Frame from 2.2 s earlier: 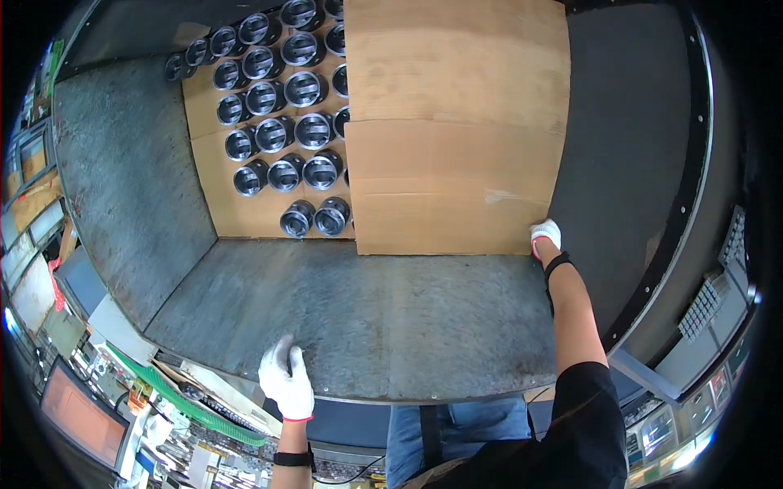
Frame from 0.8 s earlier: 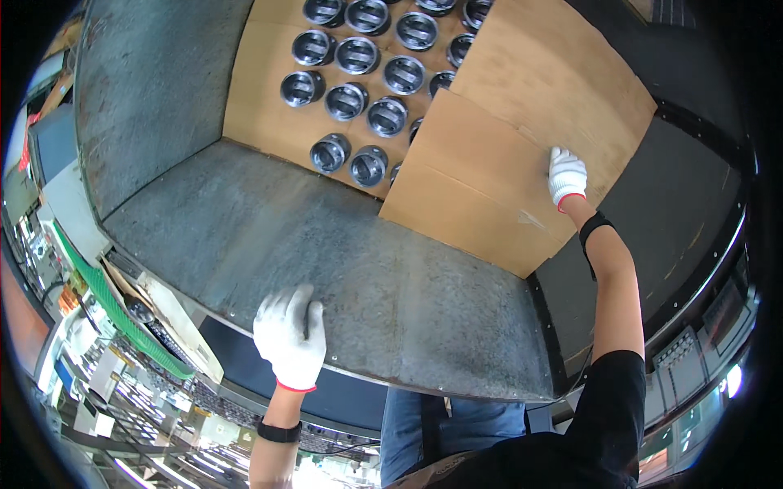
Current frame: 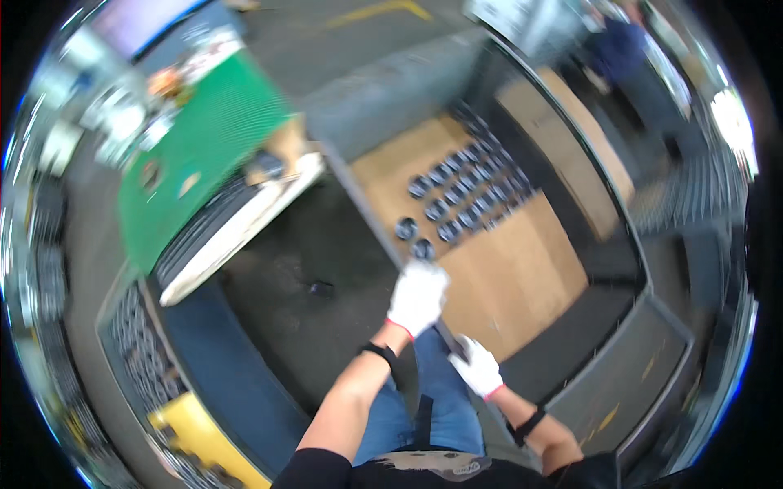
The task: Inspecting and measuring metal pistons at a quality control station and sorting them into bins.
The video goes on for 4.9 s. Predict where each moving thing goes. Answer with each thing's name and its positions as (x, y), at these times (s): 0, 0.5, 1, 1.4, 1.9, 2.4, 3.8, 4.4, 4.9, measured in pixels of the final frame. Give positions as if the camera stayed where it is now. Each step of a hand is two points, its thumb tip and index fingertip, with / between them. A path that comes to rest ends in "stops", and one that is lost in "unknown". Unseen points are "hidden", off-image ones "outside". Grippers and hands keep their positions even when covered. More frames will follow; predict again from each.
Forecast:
gray metal piston: hidden (214, 462) (214, 462) (214, 462) (221, 458) (197, 430) hidden hidden hidden
left hand: (439, 292)/(439, 285) (276, 427)/(275, 426) (303, 453)/(307, 448) (272, 479)/(281, 479) (237, 465)/(241, 478) (240, 468)/(234, 472) (245, 121)/(244, 110) (195, 169)/(192, 151) (253, 412)/(254, 415)
right hand: (454, 356)/(462, 339) (443, 345)/(442, 317) (291, 340)/(277, 330) (227, 431)/(224, 427) (228, 451)/(218, 460) (205, 432)/(192, 413) (256, 82)/(263, 62) unknown

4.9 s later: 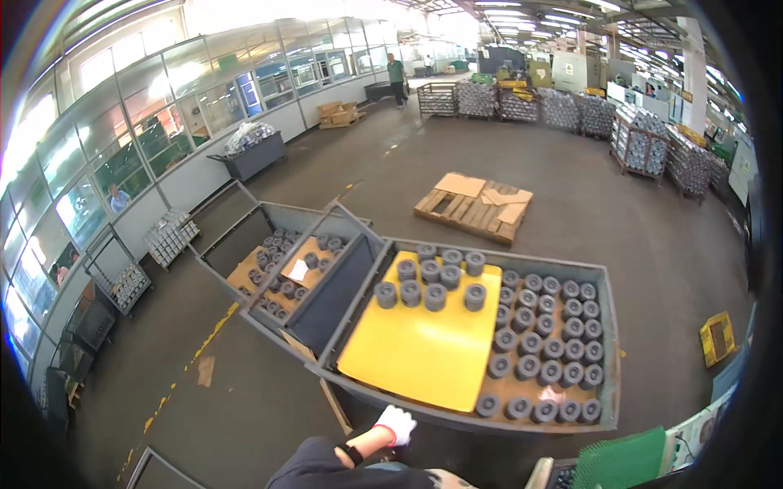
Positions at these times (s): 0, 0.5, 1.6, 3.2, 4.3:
gray metal piston: (385, 295) (385, 295) (381, 352) hidden (436, 411)
gray metal piston: (406, 271) (406, 271) (406, 271) (409, 277) outside
left hand: (409, 437)/(408, 428) (340, 432)/(339, 423) (382, 386)/(388, 356) (384, 381)/(390, 373) (430, 421)/(448, 397)
right hand: outside/(595, 487) (400, 387)/(406, 376) (391, 373)/(391, 367) (407, 288)/(410, 274) outside

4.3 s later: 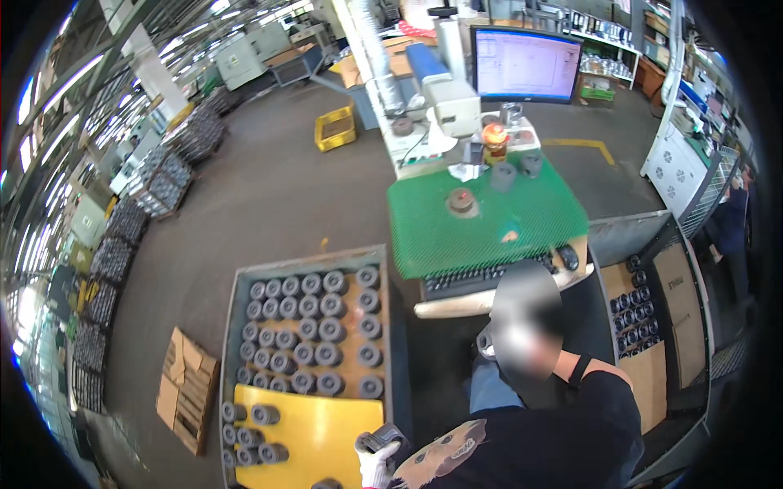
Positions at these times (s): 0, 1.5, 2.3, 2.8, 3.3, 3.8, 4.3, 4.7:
gray metal piston: (385, 443) (516, 196) stops
gray metal piston: (488, 344) (539, 184) hidden hidden (540, 184) stops
gray metal piston: (369, 356) (369, 356) (373, 357) (337, 348) (489, 286) (545, 210) stops
gray metal piston: (369, 388) (369, 388) (367, 386) (381, 383) (361, 362) (489, 228) (496, 209) (491, 212)
left hand: (398, 443)/(370, 431) (485, 280)/(482, 267) (386, 387)/(385, 380) (387, 381)/(388, 372) (377, 370)/(345, 353) (492, 239)/(495, 224) (509, 245)/(510, 222) (407, 366)/(398, 362)
right hand: (488, 352)/(495, 315) (531, 185)/(533, 176) (393, 359)/(364, 359) (357, 361)/(334, 335) (489, 305)/(493, 269) (543, 226)/(539, 205) (545, 220)/(543, 199) (483, 238)/(479, 216)

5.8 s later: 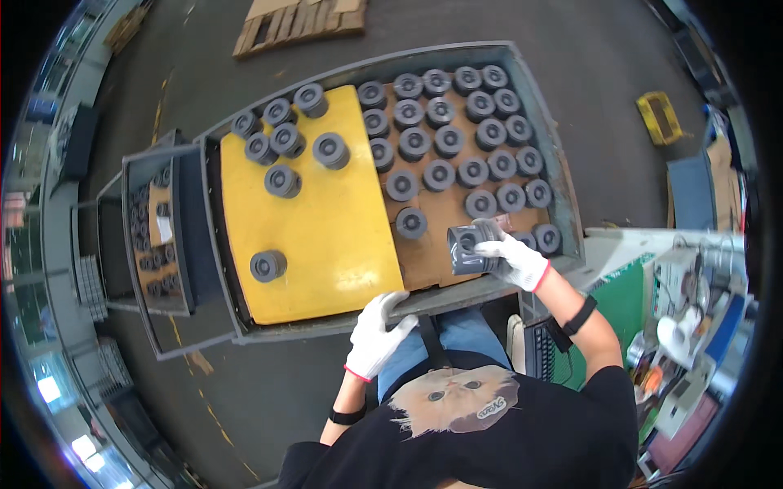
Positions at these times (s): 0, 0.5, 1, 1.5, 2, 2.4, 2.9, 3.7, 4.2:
gray metal piston: (472, 248) (559, 346) (599, 398) (595, 400) (609, 376) (615, 351) (615, 348) (620, 355) (620, 355)
left hand: (415, 324)/(401, 298) (522, 378)/(547, 351) (594, 417)/(599, 398) (596, 415)/(592, 407) (574, 383)/(586, 368) (540, 345)/(546, 331) (534, 349)/(541, 335) (513, 350)/(518, 338) (512, 341)/(519, 331)
right hand: (477, 248)/(470, 228) (578, 351)/(563, 320) (614, 406)/(593, 385) (601, 402)/(595, 386) (620, 376)/(617, 366) (608, 350)/(627, 346) (609, 346)/(627, 340) (548, 376)/(554, 375) (520, 369)/(522, 369)

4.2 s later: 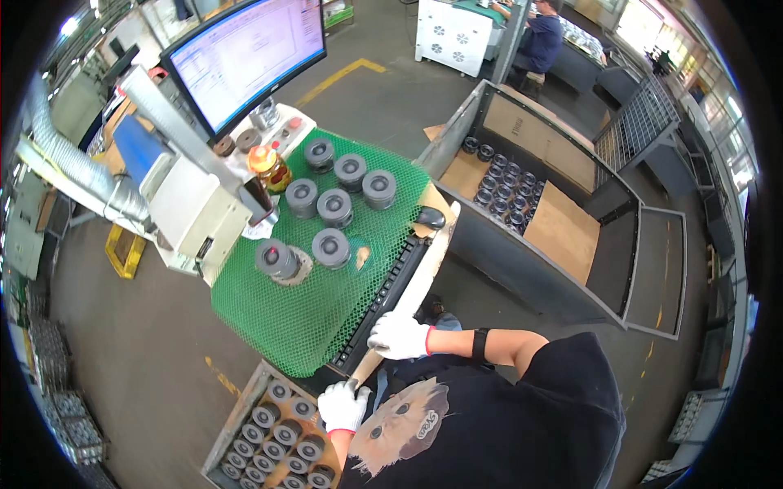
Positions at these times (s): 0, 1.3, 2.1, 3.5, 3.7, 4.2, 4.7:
gray metal piston: (332, 248) (329, 249) (316, 356) hidden (276, 257) (276, 264) (269, 266)
gray metal piston: (276, 259) (276, 259) (276, 259) (262, 298) (298, 370) (354, 426) (346, 427)
left hand: (365, 388)/(354, 382) (372, 394)/(361, 395) (359, 367)/(337, 364) (272, 288)/(253, 297) (302, 365)/(290, 369) (355, 422)/(348, 424) (349, 420)/(339, 420)
right hand: (380, 350)/(379, 344) (336, 267)/(320, 239) (308, 347)/(294, 337) (323, 241)/(328, 236) (276, 269)/(271, 246) (276, 270)/(263, 248) (270, 272)/(259, 253)

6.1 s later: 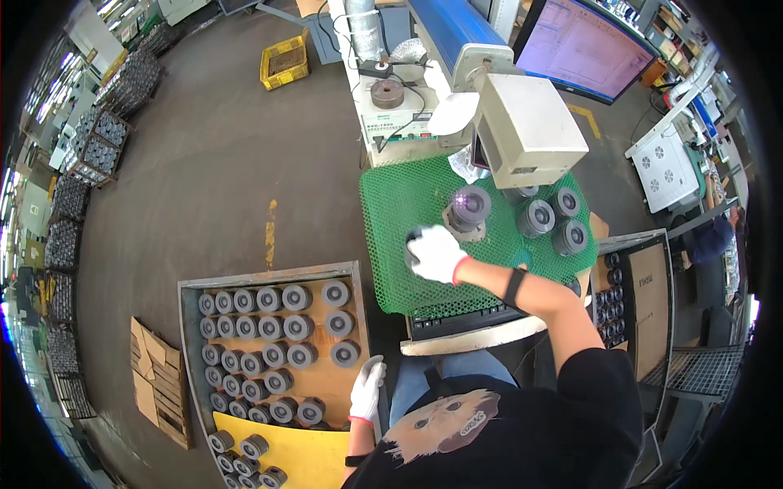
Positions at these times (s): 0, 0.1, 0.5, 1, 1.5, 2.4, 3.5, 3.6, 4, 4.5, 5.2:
gray metal piston: (536, 218) (536, 218) (536, 218) (535, 217) (455, 311) (447, 293) (468, 207) (467, 206) (462, 204) (467, 207) (471, 210)
gray metal piston: (470, 207) (470, 207) (470, 207) (470, 207) (470, 207) (470, 207) (402, 325) (397, 335) (382, 371) (386, 372) (425, 354)
gray metal piston: (418, 247) (413, 211) (414, 191) stops
left hand: (378, 365)/(381, 358) (377, 366)/(379, 358) (390, 343)/(390, 335) (447, 310)/(443, 302) (458, 346)/(435, 314) (410, 289)/(436, 286) (409, 321)/(386, 307) (401, 335)/(379, 323) (379, 370)/(368, 362) (381, 368)/(375, 357) (399, 341)/(424, 332)
right hand: (417, 261)/(420, 254) (411, 227)/(411, 223) (425, 267)/(416, 247) (519, 229)/(537, 198) (466, 285)/(447, 290) (480, 272)/(464, 261) (462, 221)/(468, 194) (457, 220)/(463, 192) (455, 218)/(455, 192) (455, 208)/(462, 187) (436, 350)/(429, 341)

